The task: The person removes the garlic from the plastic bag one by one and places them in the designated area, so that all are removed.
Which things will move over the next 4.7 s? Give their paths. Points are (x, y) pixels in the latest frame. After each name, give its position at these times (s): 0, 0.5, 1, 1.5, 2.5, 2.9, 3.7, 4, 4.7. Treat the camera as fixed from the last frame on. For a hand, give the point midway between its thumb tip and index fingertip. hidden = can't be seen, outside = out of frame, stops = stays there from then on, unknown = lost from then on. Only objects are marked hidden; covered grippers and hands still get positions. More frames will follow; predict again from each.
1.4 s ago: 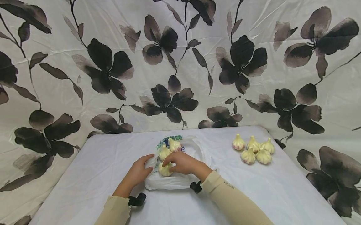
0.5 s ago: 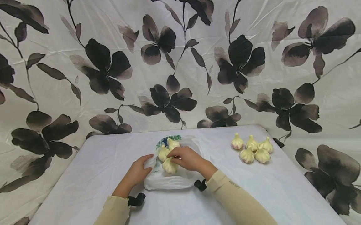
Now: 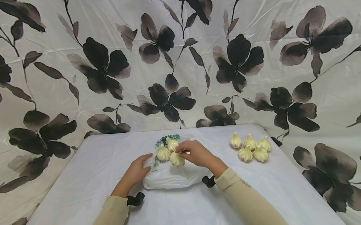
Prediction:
garlic bulb: (177, 159) (190, 152) (207, 146) (224, 144) (255, 139) (265, 142) (276, 149) (277, 151) (276, 155)
right hand: (173, 154) (186, 146) (204, 139) (221, 136) (253, 129) (263, 132) (273, 140) (273, 142) (270, 147)

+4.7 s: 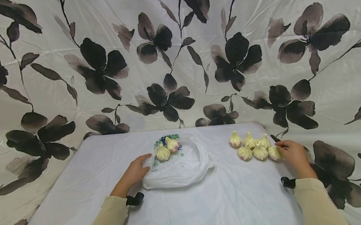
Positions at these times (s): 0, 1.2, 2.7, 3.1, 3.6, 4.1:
right hand: (269, 145) (258, 140) (203, 130) (191, 128) (180, 128) (170, 131)

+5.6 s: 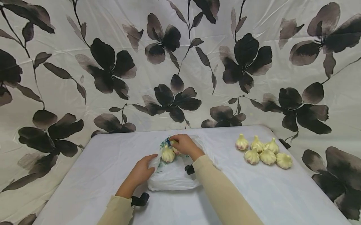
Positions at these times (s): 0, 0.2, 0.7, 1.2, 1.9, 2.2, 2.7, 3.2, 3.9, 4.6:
garlic bulb with purple streaks: (177, 148) (178, 148) (180, 148) (183, 146) (191, 144) (197, 143) (211, 144) (223, 146) (239, 149) (253, 155)
right hand: (166, 142) (168, 141) (172, 139) (175, 137) (184, 134) (191, 134) (204, 134) (217, 136) (233, 140) (248, 145)

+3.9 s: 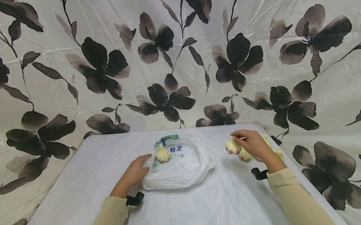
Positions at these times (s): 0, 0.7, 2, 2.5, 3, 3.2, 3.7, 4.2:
garlic bulb with purple streaks: (233, 146) (246, 152) (259, 162) stops
right hand: (226, 138) (242, 142) (254, 154) (252, 153) (249, 150) (246, 147) (232, 143) (218, 140)

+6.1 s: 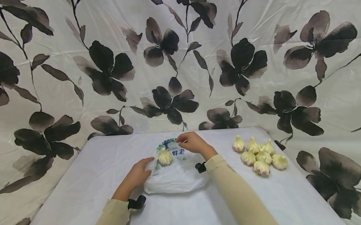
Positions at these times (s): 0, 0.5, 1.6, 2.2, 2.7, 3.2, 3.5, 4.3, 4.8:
garlic bulb: (165, 157) (165, 157) (167, 159) (169, 160) (172, 158) (175, 155) (178, 153) (197, 151) (215, 151)
right hand: (172, 143) (164, 146) (162, 153) (163, 152) (165, 149) (168, 146) (172, 144) (191, 141) (209, 142)

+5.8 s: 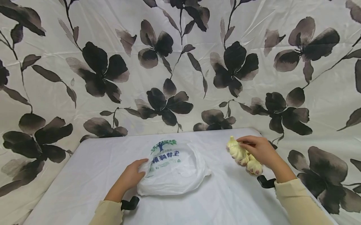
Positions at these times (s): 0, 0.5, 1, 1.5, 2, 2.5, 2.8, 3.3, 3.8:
garlic bulb: (238, 152) (250, 152) (260, 155) (266, 158) (272, 162) (272, 168) (271, 169) stops
right hand: (232, 143) (246, 143) (256, 145) (263, 147) (266, 151) (265, 157) (265, 159) (264, 162) (261, 160)

